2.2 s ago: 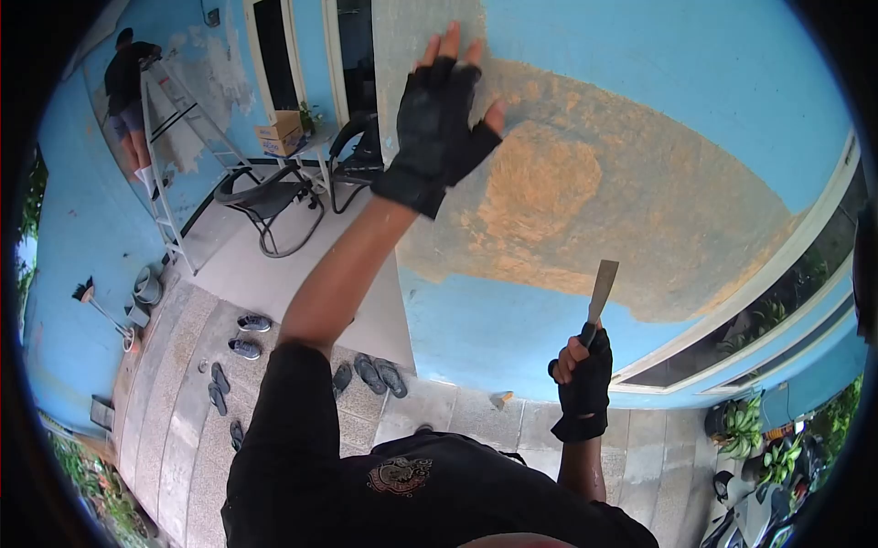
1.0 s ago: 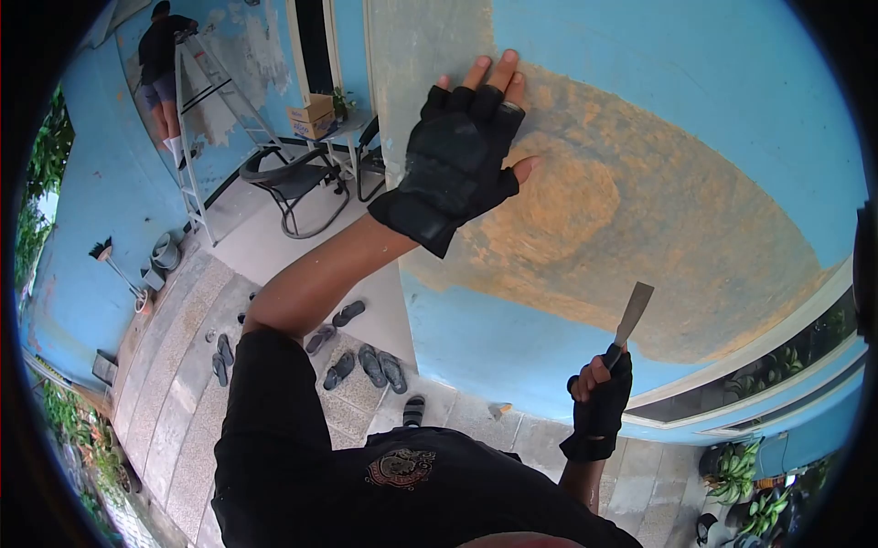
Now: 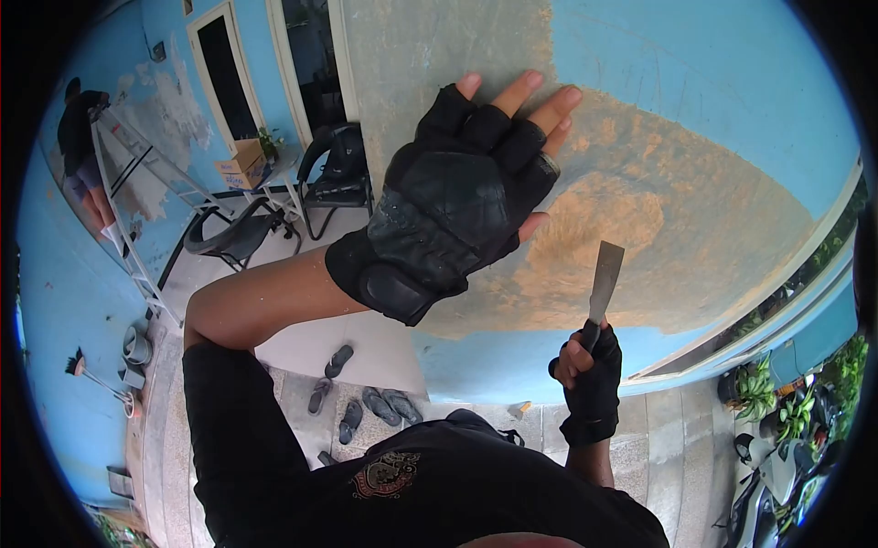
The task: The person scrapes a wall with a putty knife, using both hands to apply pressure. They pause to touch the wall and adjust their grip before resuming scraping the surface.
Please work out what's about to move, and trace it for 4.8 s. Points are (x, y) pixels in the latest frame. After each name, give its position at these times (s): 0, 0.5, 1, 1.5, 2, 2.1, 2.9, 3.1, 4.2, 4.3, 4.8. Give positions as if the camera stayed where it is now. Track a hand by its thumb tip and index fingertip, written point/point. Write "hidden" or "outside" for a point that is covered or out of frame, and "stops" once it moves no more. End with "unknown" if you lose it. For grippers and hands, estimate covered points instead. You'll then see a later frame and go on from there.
metal putty knife with black handle: (598, 310) (604, 306) (675, 287) (667, 223) (683, 261) (684, 263) (693, 298) (697, 305) (606, 333) (602, 348) (457, 453)
left hand: (530, 216)/(555, 134) (539, 196)/(563, 108) (567, 291)/(599, 238) (721, 276)/(718, 249) (634, 201)/(665, 132) (622, 202)/(649, 129) (631, 220)/(658, 164) (635, 327)/(633, 318) (553, 448)/(573, 426) (540, 502)/(558, 496) outside
right hand: (571, 343)/(577, 318) (582, 344)/(584, 301) (662, 326)/(651, 287) (668, 270)/(667, 299) (665, 306)/(665, 265) (668, 301)/(669, 259) (678, 333)/(681, 302) (681, 338)/(687, 311) (590, 366)/(610, 335) (582, 384)/(602, 355) (450, 484)/(458, 457)

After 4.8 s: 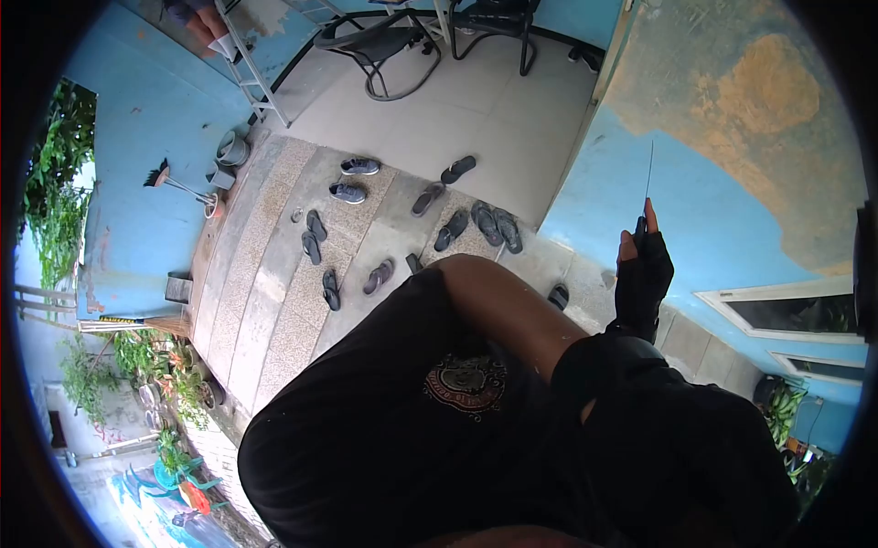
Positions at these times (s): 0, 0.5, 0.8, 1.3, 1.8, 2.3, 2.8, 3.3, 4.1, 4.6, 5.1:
metal putty knife with black handle: (648, 199) (663, 199) (683, 185) (771, 189) (824, 112) hidden hidden hidden hidden hidden hidden
left hand: (623, 487)/(658, 481) (610, 447)/(635, 430) (658, 396)/(670, 376) (794, 275)/(791, 256) unknown
right hand: (627, 236)/(647, 204) (637, 231)/(658, 199) (661, 217)/(684, 185) (761, 204)/(767, 185) (811, 133)/(804, 116) unknown

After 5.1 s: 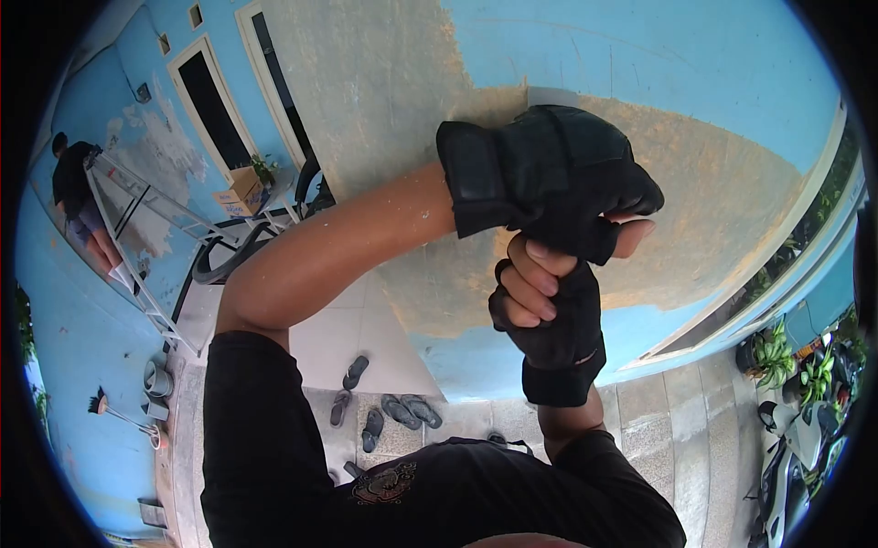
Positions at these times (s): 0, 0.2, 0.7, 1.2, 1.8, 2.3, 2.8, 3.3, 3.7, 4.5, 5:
metal putty knife with black handle: (551, 189) (556, 191) (551, 165) (556, 180) (606, 294) (585, 315) (508, 342) (541, 290) (540, 132) (569, 195) (580, 171)
left hand: (632, 231)/(598, 202) (630, 234)/(606, 214) (629, 206)/(630, 193) (617, 225)/(636, 198) (567, 354)/(578, 340) (565, 387)/(559, 386) (515, 391)/(517, 368) (447, 415)/(460, 394) (436, 432)/(453, 419) (626, 305)/(645, 292) (652, 211)/(644, 184)
right hand: (541, 237)/(557, 264) (547, 237)/(565, 267) (539, 218)/(549, 239) (565, 221)/(568, 251) (604, 322)/(585, 293) (578, 340)/(567, 304) (499, 371)/(485, 332) (521, 333)/(529, 297) (564, 211)/(562, 143) (596, 247)/(600, 229) (609, 239)/(616, 256)

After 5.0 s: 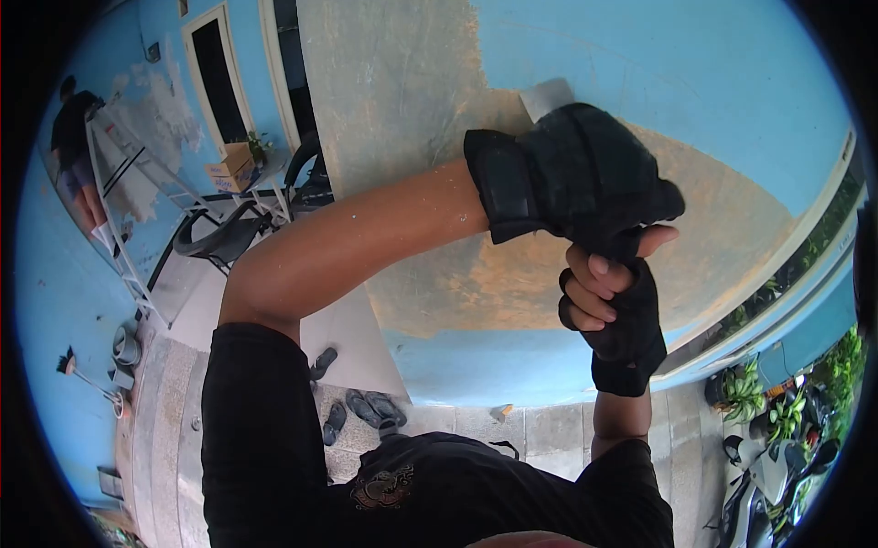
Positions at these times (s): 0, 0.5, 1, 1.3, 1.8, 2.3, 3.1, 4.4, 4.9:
metal putty knife with black handle: (579, 185) (577, 186) (584, 182) (587, 209) (579, 190) (567, 194) (567, 189) (568, 178) (562, 183)
left hand: (645, 232)/(640, 206) (645, 252)/(650, 221) (654, 231)/(647, 209) (643, 230)/(624, 211) (634, 225)/(625, 212) (628, 240)/(607, 212) (634, 230)/(614, 213) (643, 212)/(618, 189) (633, 218)/(613, 202)
right hand: (600, 255)/(604, 272) (581, 265)/(568, 245) (601, 250)/(604, 273) (602, 257)/(599, 285) (574, 252)/(598, 287) (549, 256)/(568, 287) (552, 246)/(568, 282) (564, 229)/(578, 266) (555, 239)/(572, 271)

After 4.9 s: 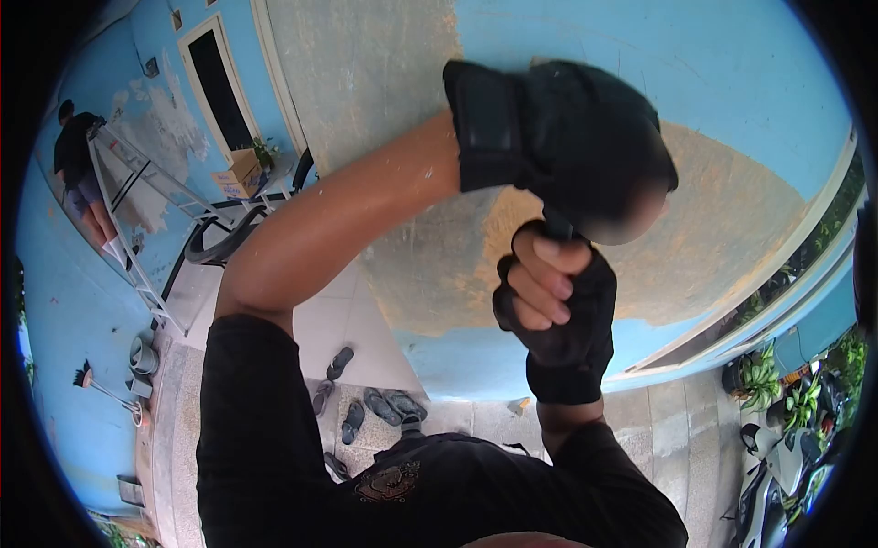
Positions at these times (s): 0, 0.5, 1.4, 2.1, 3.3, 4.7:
metal putty knife with black handle: (557, 178) (558, 189) (559, 236) (600, 314) (589, 411) (678, 356)
left hand: (635, 211)/(613, 195) (647, 212)/(607, 194) (598, 287)/(601, 277) (494, 371)/(508, 373) (485, 481)/(495, 482) (601, 457)/(611, 454)
right hand: (551, 238)/(571, 271) (548, 253)/(570, 287) (551, 291)/(553, 316) (609, 345)/(590, 303) (593, 440)/(580, 398) (688, 383)/(666, 345)

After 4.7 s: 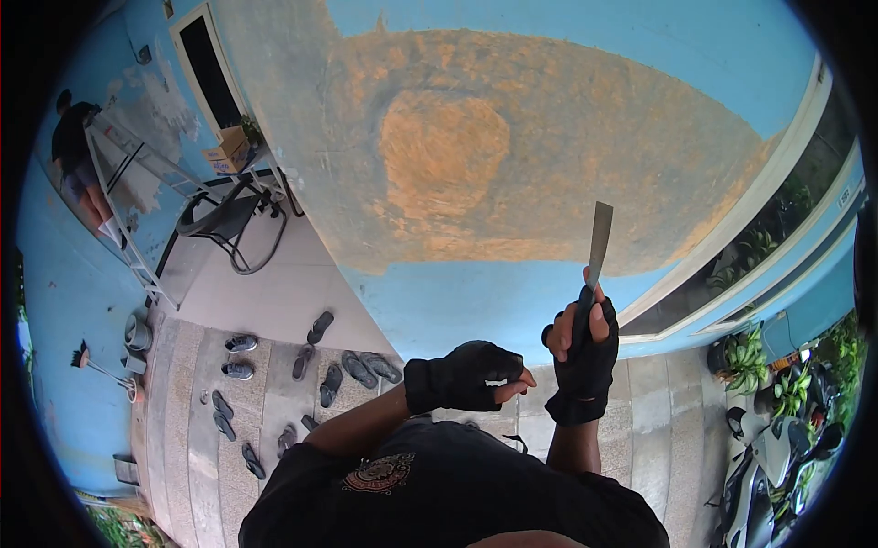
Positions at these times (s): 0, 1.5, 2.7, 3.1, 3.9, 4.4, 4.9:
metal putty knife with black handle: (593, 275) (408, 156) (380, 112) (381, 112) (383, 101) (383, 103) (380, 111)
left hand: (517, 387)/(527, 385) (437, 166)/(436, 153) (422, 132)/(415, 126) (431, 123)/(417, 119) (440, 115)/(428, 115) (452, 101)/(434, 94) (441, 115)/(428, 111)
right hand: (605, 304)/(581, 267) (410, 187)/(414, 206) (379, 152)/(394, 174) (381, 151)/(401, 183) (384, 138)/(401, 169) (386, 143)/(406, 175) (379, 150)/(403, 180)

